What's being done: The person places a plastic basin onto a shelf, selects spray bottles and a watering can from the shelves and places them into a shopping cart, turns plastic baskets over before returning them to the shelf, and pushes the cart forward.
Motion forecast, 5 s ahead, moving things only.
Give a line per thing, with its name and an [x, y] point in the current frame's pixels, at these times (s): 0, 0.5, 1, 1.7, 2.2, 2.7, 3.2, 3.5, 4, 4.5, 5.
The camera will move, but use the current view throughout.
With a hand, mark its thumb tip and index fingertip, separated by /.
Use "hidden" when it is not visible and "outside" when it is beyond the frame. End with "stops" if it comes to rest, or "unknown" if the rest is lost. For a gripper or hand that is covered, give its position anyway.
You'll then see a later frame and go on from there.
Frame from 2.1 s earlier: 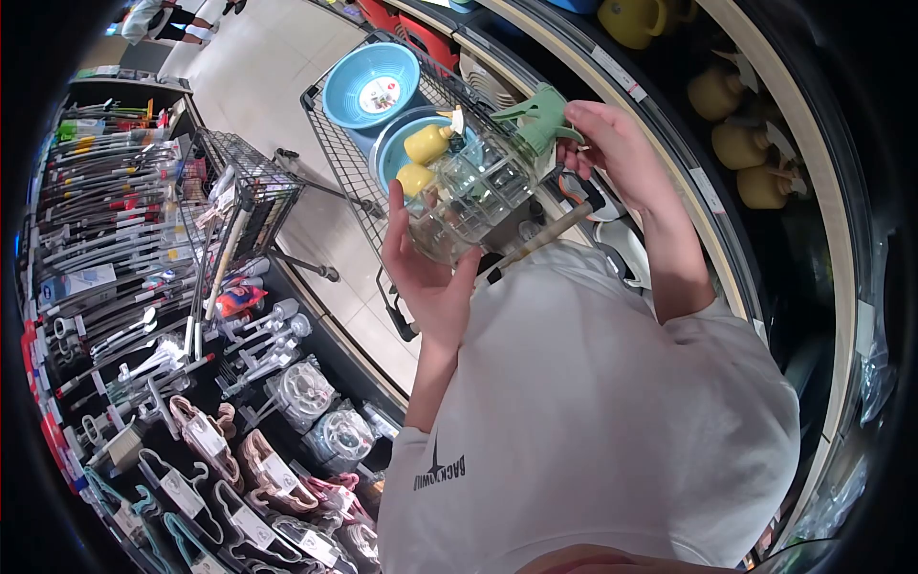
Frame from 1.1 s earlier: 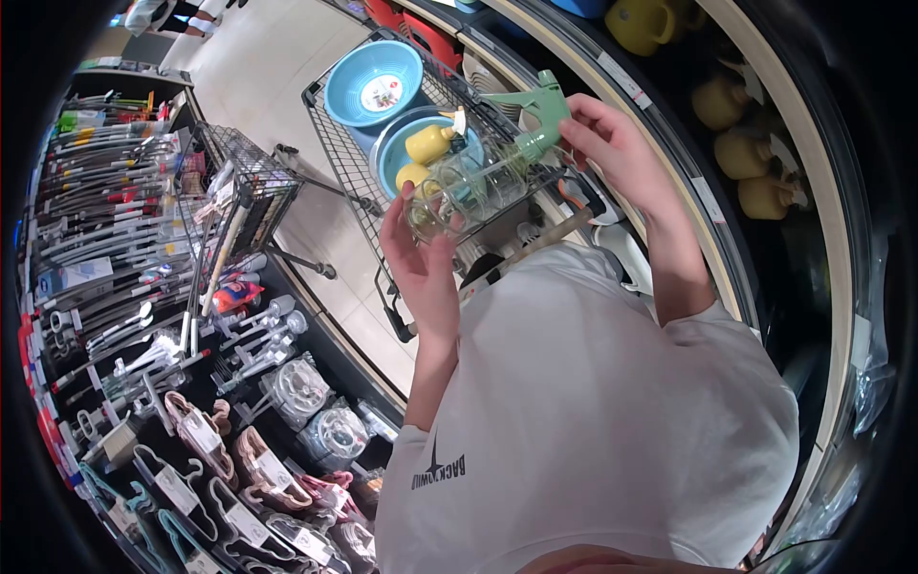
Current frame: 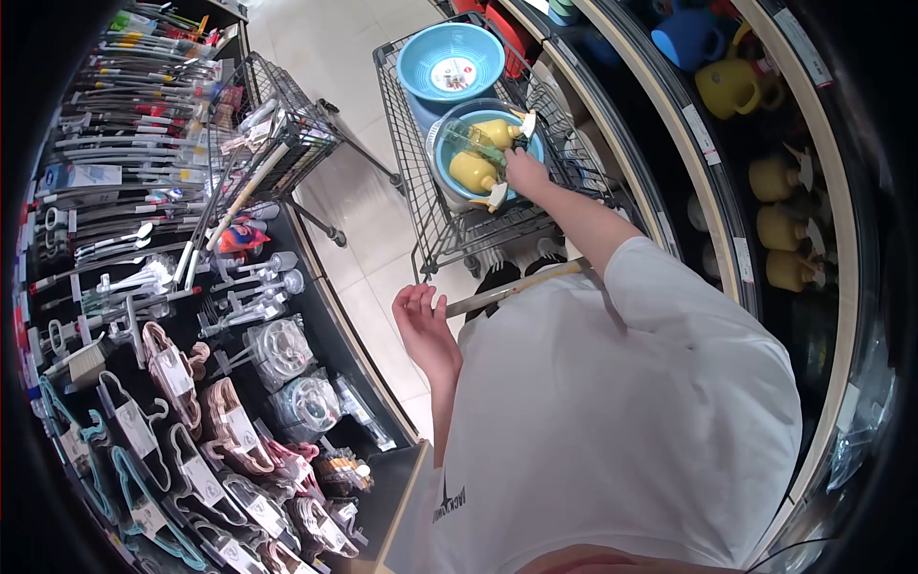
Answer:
clear spray bottle with green trigger: [473, 143] [508, 151] stops
yellow dotted spray bottle: [773, 178] [773, 178] [773, 178] [773, 178] [751, 175] [580, 204] [563, 219] [552, 222] [547, 221] [585, 138] [566, 172]
left hand: [395, 304]/[411, 287] [434, 241]/[448, 234] [506, 207]/[515, 202] [532, 213]/[541, 209] [585, 206]/[585, 193] [593, 246]/[540, 185] [559, 253]/[513, 198] [548, 261]/[502, 201] [539, 249]/[503, 195] [462, 231]/[472, 221] [487, 260]/[485, 249]
right hand: [511, 172]/[510, 159] [570, 175]/[573, 160] [743, 174]/[746, 169] [795, 168]/[815, 170] [785, 195]/[794, 184] [698, 187]/[691, 168] [681, 185]/[672, 153] [666, 195]/[658, 153] [661, 191]/[655, 151] [621, 144]/[626, 131] [587, 175]/[589, 168]

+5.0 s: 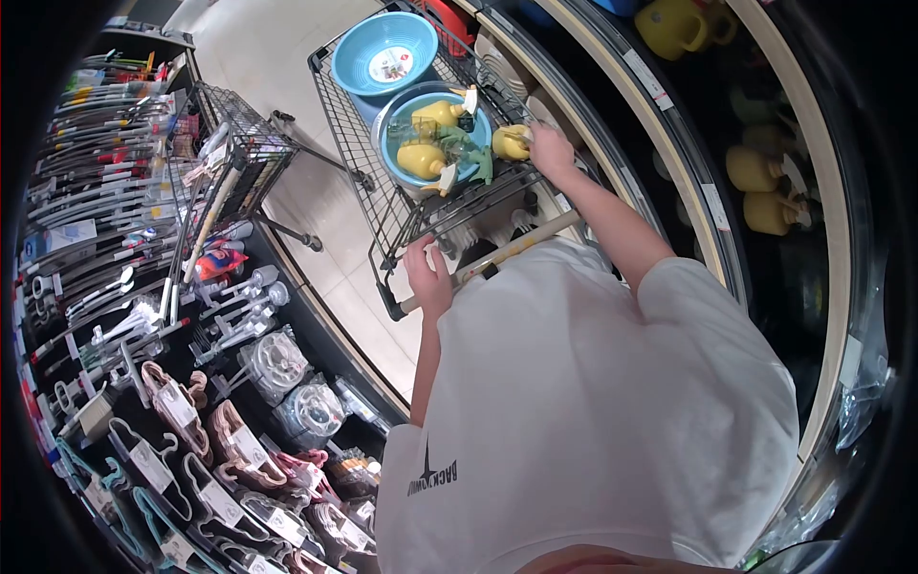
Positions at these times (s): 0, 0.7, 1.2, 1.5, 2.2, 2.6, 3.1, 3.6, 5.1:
yellow dotted spray bottle: [512, 142] [482, 114] [490, 116] [623, 78] [736, 120] [734, 121] [738, 154] stops
yellow watering can with red sprayer: [671, 27] [671, 27] [671, 27] [671, 27] [671, 27] [671, 27] [671, 27] [687, 44] [690, 99]
left hand: [434, 248]/[431, 237] [435, 244]/[434, 237] [437, 245]/[431, 235] [446, 243]/[443, 232] [455, 238]/[455, 227] [451, 238]/[450, 223] [454, 240]/[451, 224] [444, 240]/[442, 226] [451, 227]/[454, 216]
right hand: [531, 142]/[533, 134] [509, 126]/[512, 115] [519, 117]/[525, 110] [673, 111]/[682, 96] [775, 117]/[779, 121] [772, 113]/[778, 113] [731, 86]/[740, 73] [676, 22]/[696, 13] [720, 125]/[725, 123]

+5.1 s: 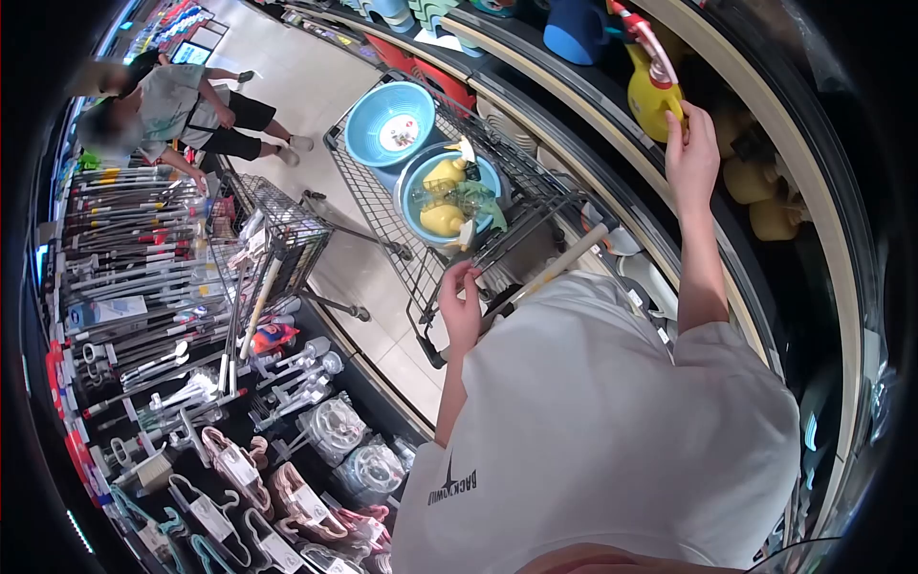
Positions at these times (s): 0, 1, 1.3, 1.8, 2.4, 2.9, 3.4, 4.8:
yellow watering can with red sprayer: [654, 98] [473, 245] [457, 251] [463, 248] [454, 234] [454, 162] [405, 141] [288, 73]
wire shopping cart: [448, 205] [448, 205] [448, 205] [448, 205] [448, 205] [448, 205] [448, 205] [415, 187]
left hand: [468, 274]/[470, 264] [437, 303]/[426, 257] [415, 315]/[401, 269] [475, 287]/[386, 270] [435, 283]/[395, 263] [435, 307]/[431, 296] [436, 310]/[432, 296] [409, 278]/[410, 266]
right hand: [672, 112]/[678, 107] [568, 129]/[544, 123] [555, 134]/[535, 130] [559, 128]/[538, 92] [540, 172]/[539, 155] [467, 151]/[480, 145] [411, 149]/[411, 147] [515, 205]/[520, 207]

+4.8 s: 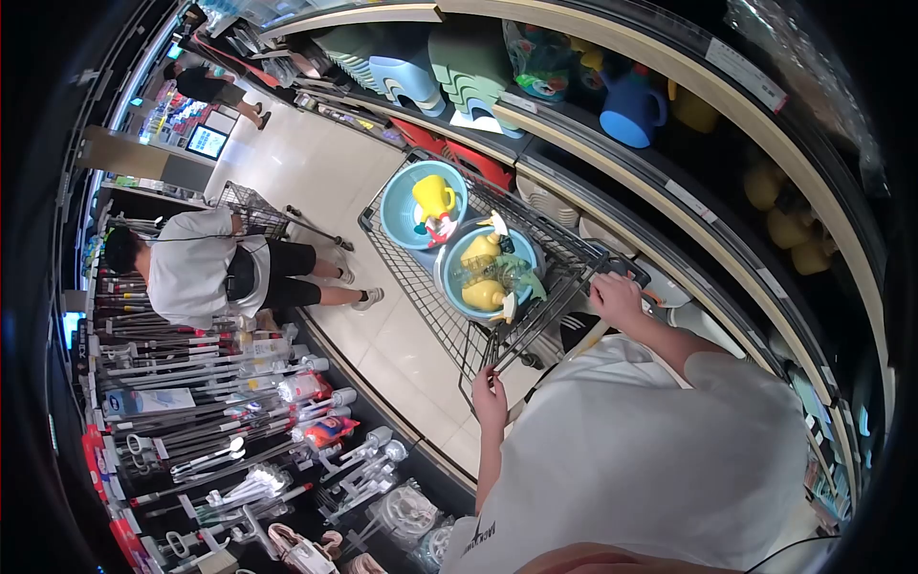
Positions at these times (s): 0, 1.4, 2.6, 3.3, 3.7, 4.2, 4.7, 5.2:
wire shopping cart: [480, 280] [349, 210] [319, 172] [300, 167] [289, 170] [283, 165] [283, 152] [279, 135]
left hand: [495, 378]/[494, 366] [353, 280]/[352, 278] [174, 153]/[176, 155] [161, 125]/[166, 129] [151, 148]/[153, 162] [175, 130]/[177, 131] [220, 133]/[223, 129] [268, 175]/[271, 176]
right hand: [594, 292]/[599, 293] [415, 186]/[426, 188] [360, 147]/[368, 147] [337, 137]/[344, 137] [325, 139]/[331, 139] [314, 138]/[320, 138] [311, 129]/[316, 129] [303, 116]/[308, 116]

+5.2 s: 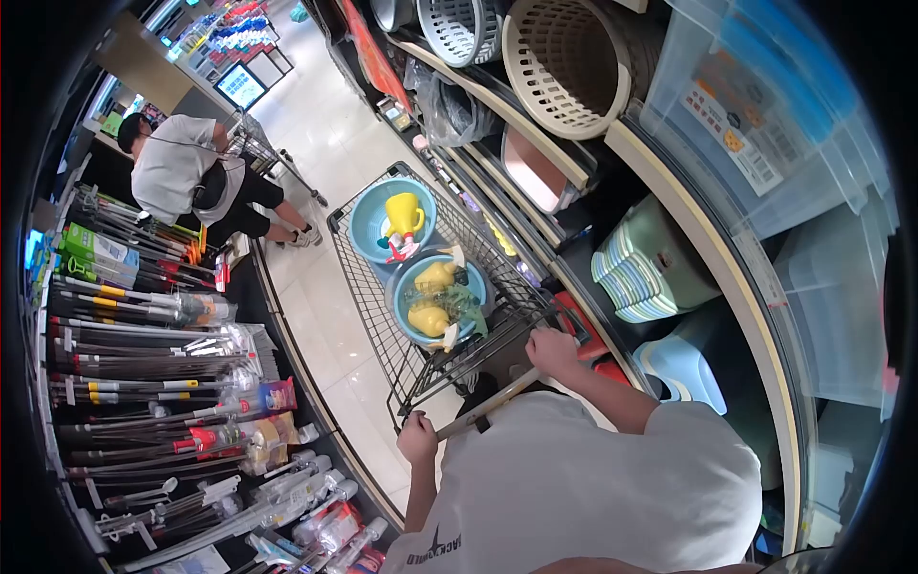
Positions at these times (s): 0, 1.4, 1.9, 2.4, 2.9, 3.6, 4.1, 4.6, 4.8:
wire shopping cart: [436, 304] [386, 226] [386, 228] [389, 233] [390, 231] [393, 231] [392, 229] [376, 222] [376, 222]
gray perforated plastic basket: [462, 24] [466, 27] [464, 29] [467, 51] [473, 37] [466, 39] [445, 68] [382, 153] [370, 170]
left hand: [422, 417]/[424, 415] [385, 320]/[385, 316] [385, 320]/[386, 317] [386, 320]/[387, 317] [392, 319]/[393, 316] [397, 318]/[397, 315] [395, 316]/[395, 313] [332, 246]/[317, 237] [312, 245]/[305, 242]
right hand: [531, 343]/[538, 344] [485, 50]/[498, 67] [482, 46]/[502, 55] [490, 45]/[510, 46] [483, 59]/[508, 66] [487, 65]/[498, 68] [492, 91]/[496, 94] [460, 159]/[450, 157] [447, 166]/[438, 166]

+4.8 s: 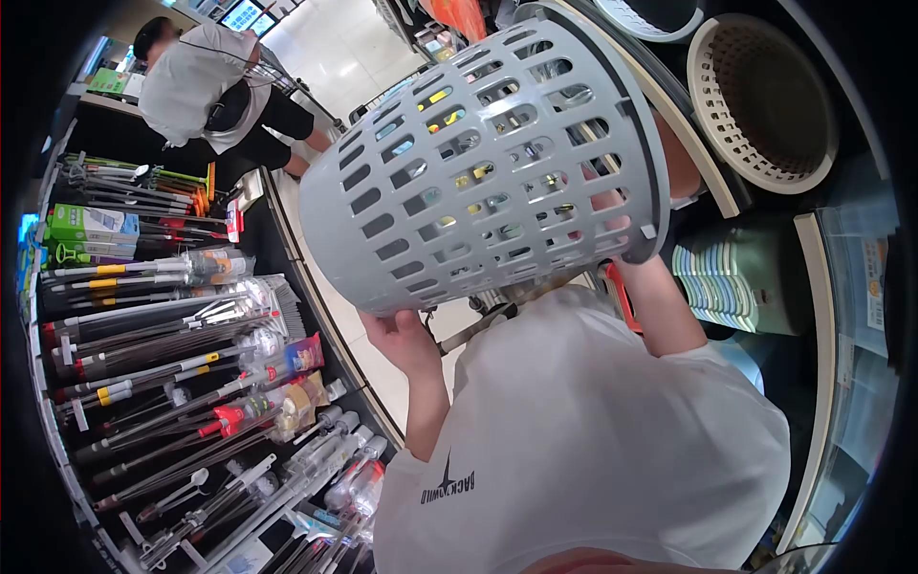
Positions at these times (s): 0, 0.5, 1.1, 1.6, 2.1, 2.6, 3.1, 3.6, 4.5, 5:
gray perforated plastic basket: [485, 169] [487, 172] [476, 173] [453, 197] [414, 197] [413, 198] [387, 224] [387, 95] [369, 115] [370, 105]
left hand: [398, 319]/[368, 272] [412, 319]/[383, 280] [399, 310]/[370, 278] [413, 289]/[381, 260] [396, 307]/[368, 279] [391, 309]/[366, 283] [394, 303]/[377, 285] [437, 309]/[430, 298] [430, 309]/[425, 298] [436, 311]/[435, 301]
right hand: [585, 164]/[565, 152] [578, 167]/[560, 157] [573, 176]/[558, 168] [564, 180]/[562, 156] [538, 209]/[534, 157] [535, 213]/[529, 158] [495, 249]/[493, 236] [455, 97]/[463, 90] [412, 126]/[422, 119] [429, 119]/[441, 120]

